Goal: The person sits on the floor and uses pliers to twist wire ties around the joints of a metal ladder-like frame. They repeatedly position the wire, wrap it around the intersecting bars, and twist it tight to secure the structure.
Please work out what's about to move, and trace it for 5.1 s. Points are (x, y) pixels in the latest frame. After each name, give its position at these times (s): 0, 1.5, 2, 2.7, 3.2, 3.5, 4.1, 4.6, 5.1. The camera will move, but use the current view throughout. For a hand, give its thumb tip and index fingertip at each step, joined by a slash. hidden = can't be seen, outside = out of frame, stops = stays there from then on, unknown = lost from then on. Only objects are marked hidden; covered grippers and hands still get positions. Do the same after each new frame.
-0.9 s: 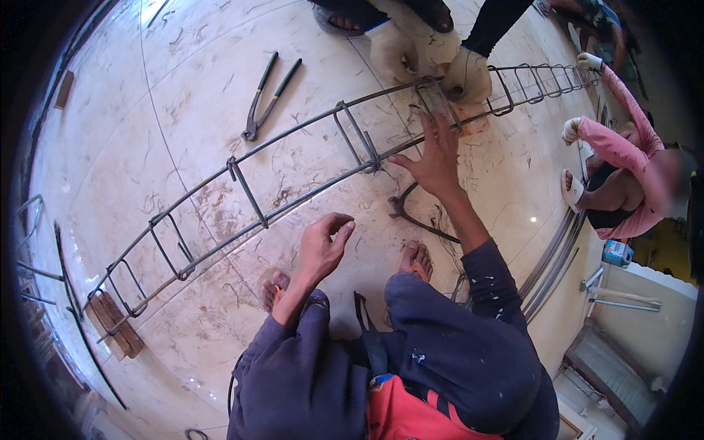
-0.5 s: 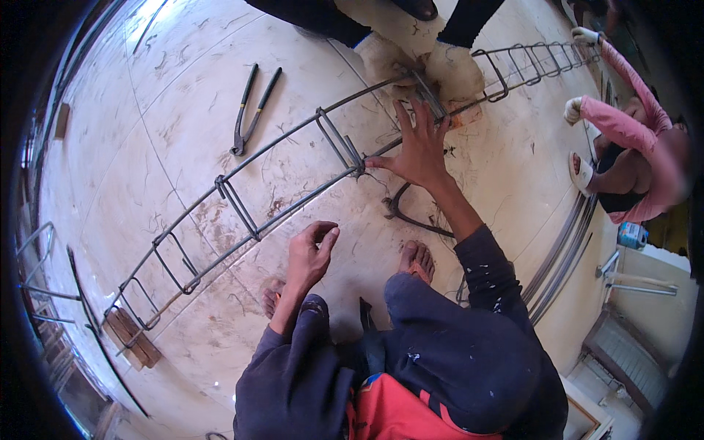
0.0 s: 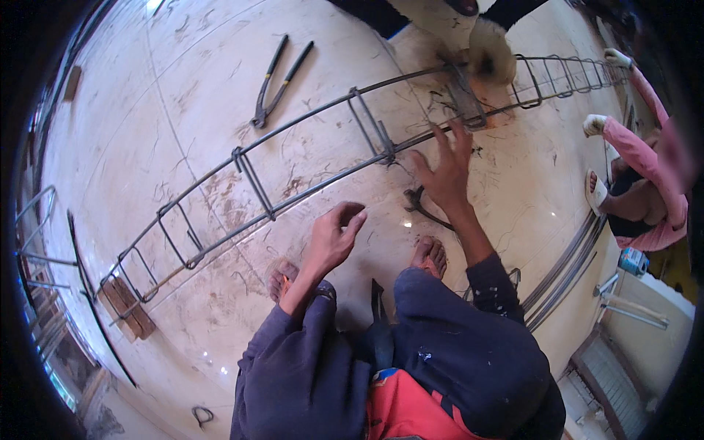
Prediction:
dark steel pincer pliers: (426, 208) (598, 222) (457, 149) (458, 156) (465, 146) (432, 162) (447, 171) (425, 192) (422, 200)
left hand: (365, 214)/(361, 206) (400, 180)/(406, 178) (405, 188)/(401, 197) (398, 185)/(393, 198) (395, 188)/(386, 207) (391, 188)/(382, 206) (386, 183)/(379, 207) (403, 194)/(394, 201) (414, 200)/(402, 201)
right hand: (413, 157)/(439, 125) (607, 231)/(604, 203) (453, 182)/(458, 159) (458, 178)/(456, 168) (465, 173)/(465, 171) (442, 188)/(442, 181) (445, 205)/(441, 189) (443, 224)/(435, 197) (447, 216)/(438, 194)

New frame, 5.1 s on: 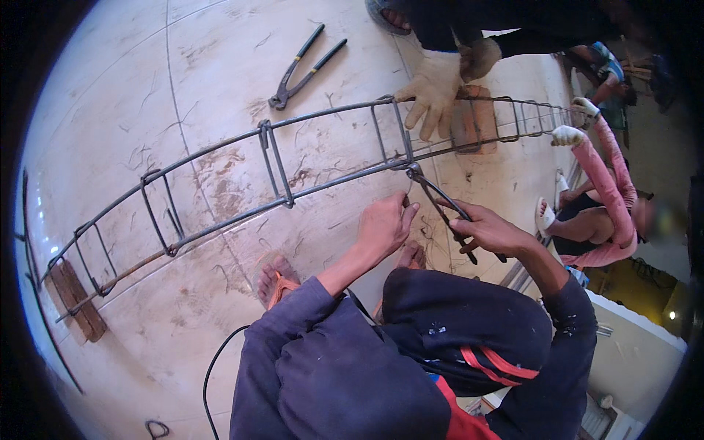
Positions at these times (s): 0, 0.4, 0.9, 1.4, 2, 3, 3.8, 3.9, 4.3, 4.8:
dark steel pincer pliers: (444, 205) (442, 205) (436, 198) (431, 206) stops
thin wire tie: (410, 178) (413, 176) (412, 177) (411, 169) (407, 170) (408, 164) stops
left hand: (418, 206)/(403, 206) (418, 209)/(405, 208) (422, 213)/(406, 208) (430, 204)/(415, 215) (444, 174)/(432, 186) (440, 178)/(438, 189) (443, 185)/(438, 191) (444, 184)/(439, 189) (437, 186)/(436, 193) (445, 191)/(438, 202)
right hand: (452, 222)/(439, 203) (446, 222)/(439, 203) (442, 226)/(436, 207) (434, 229)/(420, 219) (430, 235)/(435, 237) (448, 218)/(427, 230) (438, 225)/(427, 246) (436, 233)/(433, 233) (430, 237)/(436, 218) (441, 231)/(421, 246)

